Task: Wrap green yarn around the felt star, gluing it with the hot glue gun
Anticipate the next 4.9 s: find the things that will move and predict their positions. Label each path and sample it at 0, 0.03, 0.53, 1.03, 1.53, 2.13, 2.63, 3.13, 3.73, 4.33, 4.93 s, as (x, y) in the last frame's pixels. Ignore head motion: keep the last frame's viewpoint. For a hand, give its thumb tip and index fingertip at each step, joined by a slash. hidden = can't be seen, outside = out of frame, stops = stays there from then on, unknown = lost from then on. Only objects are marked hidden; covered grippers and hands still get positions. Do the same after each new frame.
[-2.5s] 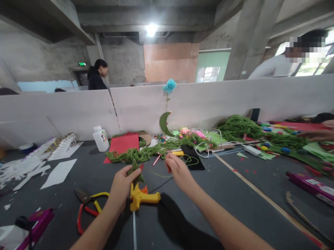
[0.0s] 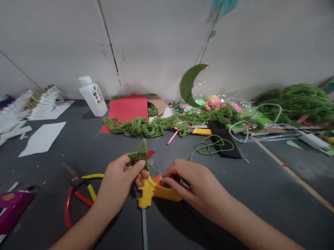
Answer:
yarn-wrapped felt star: (142, 157) (141, 157) (132, 146) (140, 154) (140, 155) (141, 155) (142, 156) (141, 156) (131, 149) (153, 168) (162, 181)
yellow hot glue gun: (151, 190) (151, 190) (147, 187) (161, 182) (181, 174) (183, 171) (186, 170) (182, 173) (155, 196) (167, 202) (167, 202)
left hand: (147, 161)/(144, 166) (147, 161)/(144, 166) (137, 152)/(136, 156) (143, 159)/(142, 163) (144, 160)/(142, 165) (145, 160)/(143, 164) (146, 161)/(144, 166) (145, 160)/(143, 165) (137, 153)/(136, 158) (156, 175)/(154, 180) (164, 187)/(165, 193)
right hand: (166, 175)/(168, 181) (169, 171)/(169, 175) (164, 197)/(151, 188) unknown

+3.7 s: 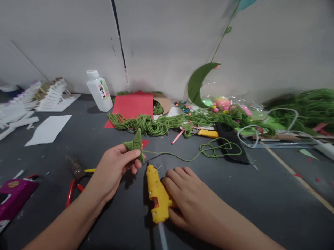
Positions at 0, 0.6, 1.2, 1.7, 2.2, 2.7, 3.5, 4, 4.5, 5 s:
yarn-wrapped felt star: (136, 146) (158, 168) (166, 182) (170, 185) (172, 188) (164, 178) (155, 167) (156, 170) (167, 190) (156, 168)
yellow hot glue gun: (158, 196) (163, 206) stops
left hand: (142, 150)/(141, 155) (161, 175)/(158, 180) (169, 188)/(169, 195) (171, 194)/(174, 195) (177, 201)/(175, 194) (172, 184)/(170, 179) (161, 170)/(159, 169) (163, 174)/(160, 171) (169, 190)/(168, 192) (161, 172)/(159, 167)
right hand: (167, 208)/(167, 198) (173, 184)/(169, 189) (181, 177)/(181, 183) (180, 180)/(187, 189) (177, 178)/(183, 186) (174, 181)/(172, 186) (170, 187)/(165, 190) (170, 189)/(167, 193) (179, 193)/(172, 185) (171, 186)/(166, 187)

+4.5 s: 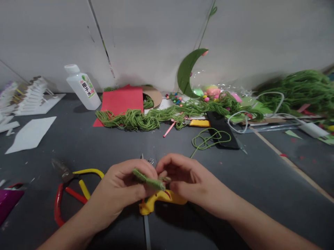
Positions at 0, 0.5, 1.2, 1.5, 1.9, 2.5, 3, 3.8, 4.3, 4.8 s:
yarn-wrapped felt star: (152, 183) (143, 162) (153, 177) (151, 178) (144, 177) (152, 216) (151, 193) (148, 173) (153, 186) (161, 204)
loose green yarn strand: (207, 141) (205, 142) (204, 142) (203, 142) (207, 140) (219, 140) (219, 141) (204, 143) stops
left hand: (156, 182)/(154, 185) (149, 165)/(147, 161) (162, 180)/(161, 176) (161, 183)/(157, 179) (148, 179)/(145, 176) (159, 204)/(169, 218) (162, 189)/(165, 189) (156, 174)/(156, 176) (161, 189)/(157, 193) (165, 212)/(166, 215)
right hand: (166, 185)/(159, 177) (159, 179)/(155, 179) (167, 173)/(168, 180) (166, 171)/(165, 177) (165, 186)/(160, 195) (166, 193)/(167, 199) (169, 187)/(167, 193) (161, 184)/(161, 188) (164, 180)/(166, 187) (163, 204)/(169, 203)

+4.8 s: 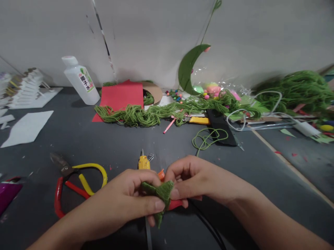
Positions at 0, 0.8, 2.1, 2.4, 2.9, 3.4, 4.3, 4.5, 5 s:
yarn-wrapped felt star: (163, 196) (153, 187) (155, 170) (154, 167) (154, 197) (145, 165) (148, 167) (152, 190) (166, 208)
loose green yarn strand: (207, 140) (208, 140) (224, 140) (221, 140) (223, 141) (213, 141) (215, 140) (218, 140) (223, 140)
left hand: (168, 203)/(168, 207) (159, 193)/(164, 196) (161, 169)/(158, 161) (157, 167)/(155, 163) (159, 188)/(163, 179) (154, 167)/(152, 162) (153, 166)/(152, 162) (150, 181)/(157, 185) (148, 191)/(175, 199)
right hand: (166, 195)/(171, 195) (158, 177)/(164, 182) (164, 168)/(167, 169) (164, 168)/(163, 167) (169, 189)/(164, 193) (166, 172)/(163, 176) (163, 171)/(158, 157) (162, 175)/(163, 176) (170, 171)/(167, 172)

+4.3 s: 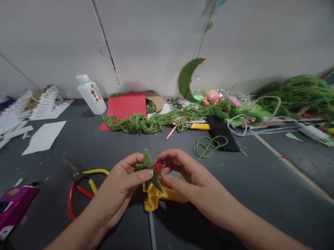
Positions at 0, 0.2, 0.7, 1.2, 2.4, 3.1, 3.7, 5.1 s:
yarn-wrapped felt star: (151, 171) (155, 191) (168, 208) (139, 165) (135, 163) (135, 163) (128, 153) (166, 205)
yellow hot glue gun: (157, 194) (157, 194) (157, 194) (155, 189) (202, 170) (203, 169) (191, 175) (162, 189)
loose green yarn strand: (208, 147) (210, 146) (215, 146) (213, 145) (213, 145) (213, 145) (213, 145) (220, 146)
left hand: (156, 170)/(154, 166) (153, 184)/(158, 186) (151, 193)/(174, 199) (129, 164)/(145, 161) (124, 165)/(139, 159) (125, 167)/(138, 160) (123, 154)/(131, 149) (162, 202)/(171, 199)
right hand: (164, 175)/(159, 162) (163, 178)/(164, 179) (170, 175)/(167, 175) (174, 187)/(165, 184) (183, 174)/(166, 160) (183, 176)/(166, 163) (178, 189)/(182, 189) (176, 185)/(185, 191)

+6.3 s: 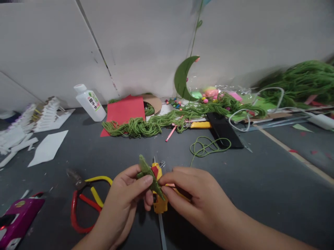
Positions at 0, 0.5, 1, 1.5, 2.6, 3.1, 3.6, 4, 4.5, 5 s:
yarn-wrapped felt star: (151, 176) (148, 174) (153, 185) (157, 197) (166, 206) (158, 190) (153, 184) (156, 188) (153, 184) (157, 187)
loose green yarn strand: (206, 147) (202, 147) (199, 149) (199, 149) (202, 150) stops
left hand: (155, 174)/(156, 177) (151, 171)/(152, 175) (156, 186)/(156, 192) (164, 194)/(165, 195) (169, 203)/(167, 207) (161, 185)/(158, 184) (157, 180)/(154, 181) (153, 176)/(159, 175) (161, 186)/(156, 171) (164, 192)/(158, 173)
right hand: (164, 186)/(159, 193) (163, 189)/(157, 192) (166, 188)/(164, 194) (168, 185)/(169, 191) (171, 200)/(175, 207) (164, 184)/(167, 188) (164, 187)/(166, 197) (176, 197)/(167, 187) (168, 183)/(166, 185) (166, 184)/(169, 189)

